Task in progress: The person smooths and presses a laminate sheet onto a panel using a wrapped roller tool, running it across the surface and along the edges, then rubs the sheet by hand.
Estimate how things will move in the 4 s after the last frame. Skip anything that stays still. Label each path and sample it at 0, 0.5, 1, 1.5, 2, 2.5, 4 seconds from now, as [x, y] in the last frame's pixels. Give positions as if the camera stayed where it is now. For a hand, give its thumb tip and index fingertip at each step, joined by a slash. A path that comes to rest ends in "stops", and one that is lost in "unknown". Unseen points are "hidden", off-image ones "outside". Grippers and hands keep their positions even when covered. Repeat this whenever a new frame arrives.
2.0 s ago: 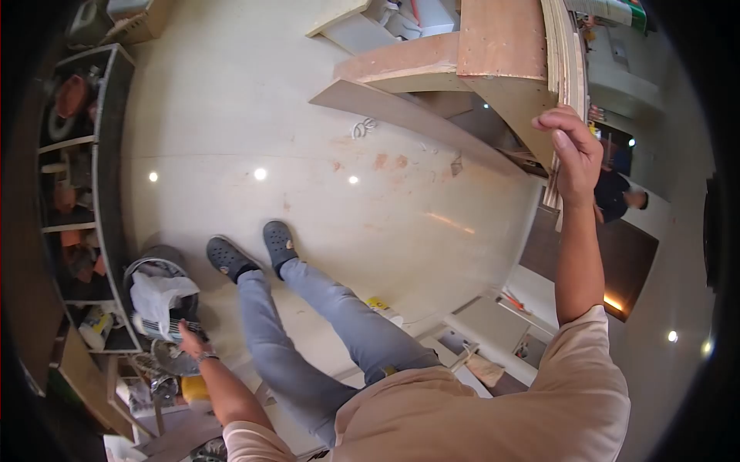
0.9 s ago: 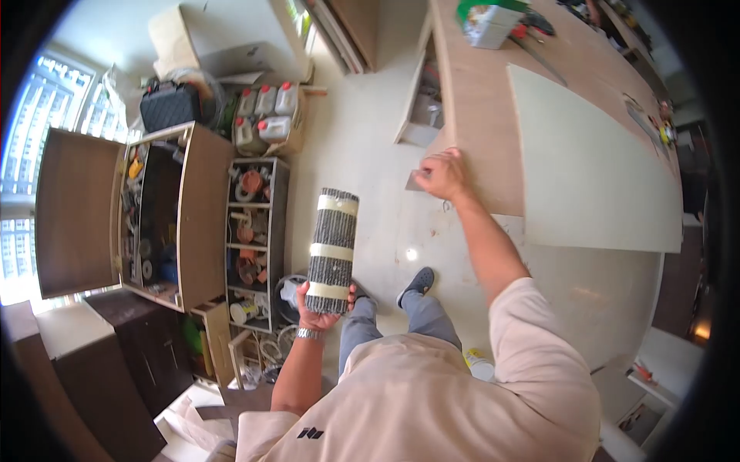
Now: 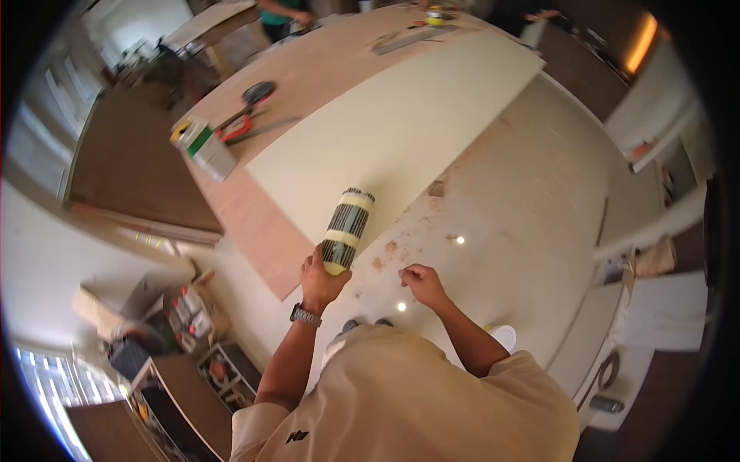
grey striped roll wrapped with tape: [345, 234] [362, 206] [408, 145] [439, 126] [470, 90] [490, 77] [407, 83]
left hand: [347, 273]/[320, 243] [354, 242]/[336, 211] [413, 174]/[387, 150] [452, 137]/[423, 119] [480, 97]/[459, 84] [498, 83]/[482, 70] [409, 77]/[392, 80]
right hand: [400, 273]/[400, 278] [463, 356]/[466, 356] [487, 320]/[484, 322] [518, 298]/[518, 300] [561, 226]/[559, 229] [556, 152]/[554, 154] [497, 65]/[496, 62]

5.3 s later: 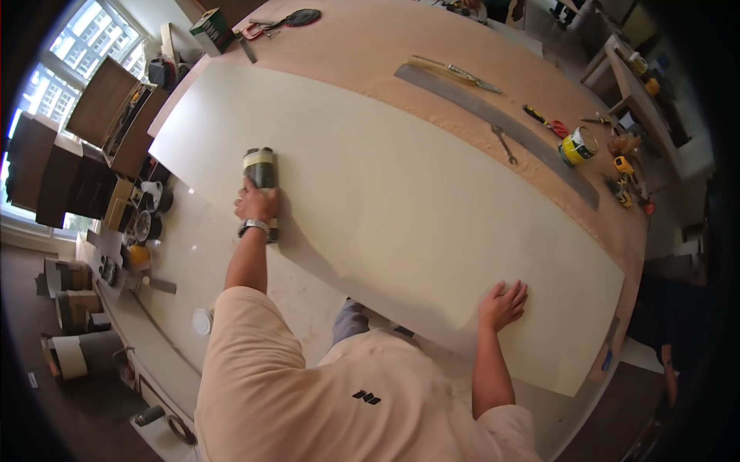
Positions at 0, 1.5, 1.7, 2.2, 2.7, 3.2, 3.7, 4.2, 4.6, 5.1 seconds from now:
grey striped roll wrapped with tape: [261, 193] [322, 135] [425, 152] [434, 221] [426, 284] [510, 322] [403, 237] [489, 202] [549, 234] [452, 196]
left hand: [273, 190]/[243, 177] [333, 137]/[307, 116] [436, 160]/[421, 127] [440, 238]/[439, 197] [433, 301]/[430, 263] [449, 304]/[462, 279] [352, 201]/[346, 182] [354, 191]/[346, 173] stops
right hand: [500, 283]/[519, 282] [459, 259]/[482, 258] [458, 259]/[481, 257] [472, 282]/[492, 273] [518, 390]/[520, 386] [512, 312]/[534, 324] [378, 235]/[406, 205] [475, 193]/[504, 176] [546, 220]/[571, 223] [431, 193]/[456, 167]

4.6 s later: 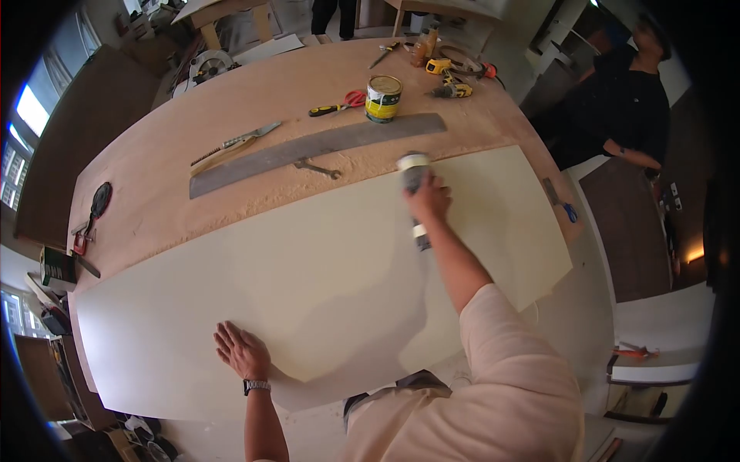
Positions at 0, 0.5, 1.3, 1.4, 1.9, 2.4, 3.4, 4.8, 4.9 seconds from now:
grey striped roll wrapped with tape: [421, 200] [310, 264] [301, 373] [322, 371] [465, 318] [461, 309] [518, 266] [520, 168] [523, 171]
left hand: [242, 332]/[224, 324] [243, 330]/[224, 320] [228, 334]/[225, 321] [231, 336]/[227, 325] [269, 335]/[247, 318] [323, 330]/[302, 311] [321, 328]/[297, 310] [292, 324]/[271, 316] [293, 322]/[272, 313]
right hand: [406, 193]/[431, 171] [293, 279]/[291, 241] [292, 386]/[285, 349] [312, 383]/[310, 349] [451, 319]/[488, 295] [446, 317]/[471, 285] [507, 266]/[529, 242] [512, 161]/[526, 149] [517, 164]/[532, 155]

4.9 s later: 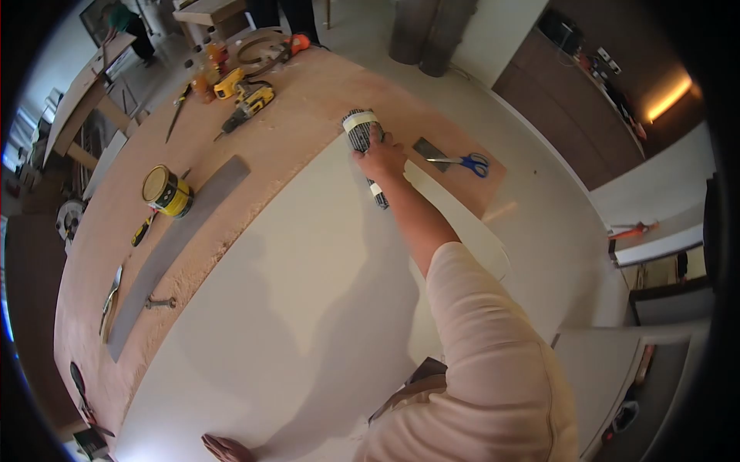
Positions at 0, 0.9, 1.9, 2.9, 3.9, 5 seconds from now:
grey striped roll wrapped with tape: [372, 157] [513, 307] outside outside outside outside
left hand: [218, 436]/[204, 433] [220, 433]/[204, 429] [261, 456]/[230, 460] outside outside outside
right hand: [358, 155]/[378, 127] [503, 299]/[531, 278] [280, 433]/[266, 408] [222, 426]/[208, 402] [202, 419]/[191, 397] [189, 431]/[182, 415]

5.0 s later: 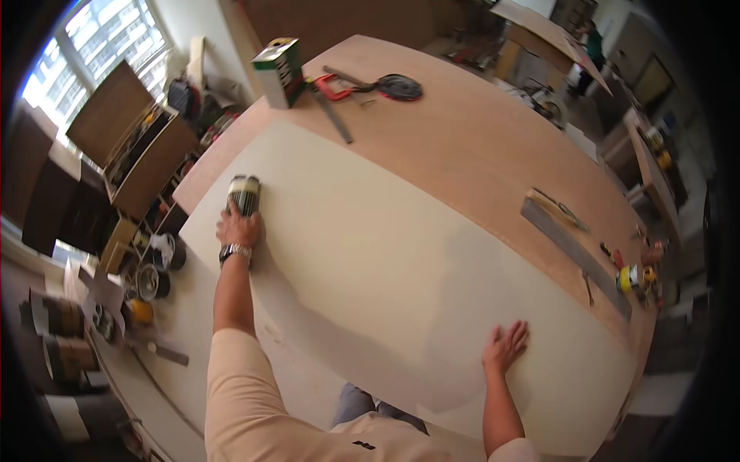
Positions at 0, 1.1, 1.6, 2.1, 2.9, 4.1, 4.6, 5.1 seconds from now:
grey striped roll wrapped with tape: [240, 219] [356, 181] [353, 247] [227, 247] [260, 135] [264, 143] [253, 146] [218, 184]
left hand: [255, 216]/[228, 199] [374, 184]/[354, 157] [368, 261]/[360, 225] [241, 260]/[225, 228] [266, 144]/[270, 117] [277, 146]/[261, 125] [264, 150]/[254, 126] [230, 186]/[215, 167]
right hand: [497, 330]/[519, 323] [515, 338]/[531, 334] [518, 334]/[533, 329] [438, 305]/[463, 298] [314, 222]/[341, 209] [367, 241]/[392, 237] unknown

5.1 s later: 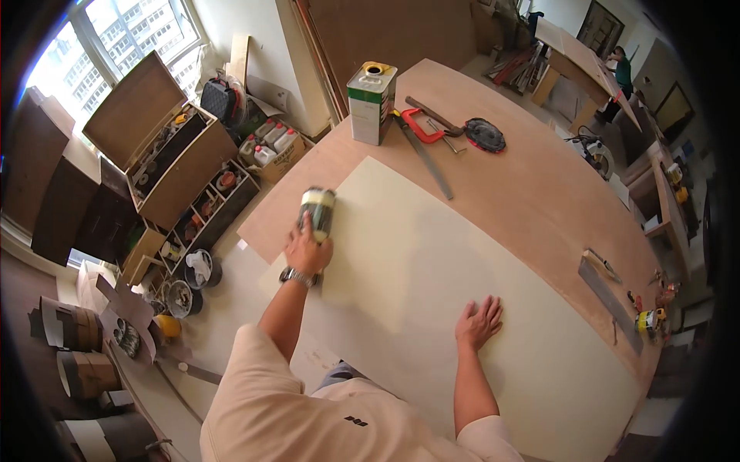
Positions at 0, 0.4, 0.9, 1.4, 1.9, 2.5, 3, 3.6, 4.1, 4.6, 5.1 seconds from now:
grey striped roll wrapped with tape: [311, 234] [318, 217] [305, 257] [286, 267] [240, 288] [318, 246] [405, 214] [504, 272] [374, 177] [306, 223] [282, 279]
left hand: [329, 240]/[305, 213] [334, 227]/[310, 194] [319, 270]/[302, 237] [297, 280]/[282, 249] [254, 298]/[234, 269] [330, 257]/[318, 222] [419, 225]/[409, 189] [509, 287]/[521, 257] [386, 183]/[377, 155] [321, 234]/[304, 206] [295, 292]/[281, 258]

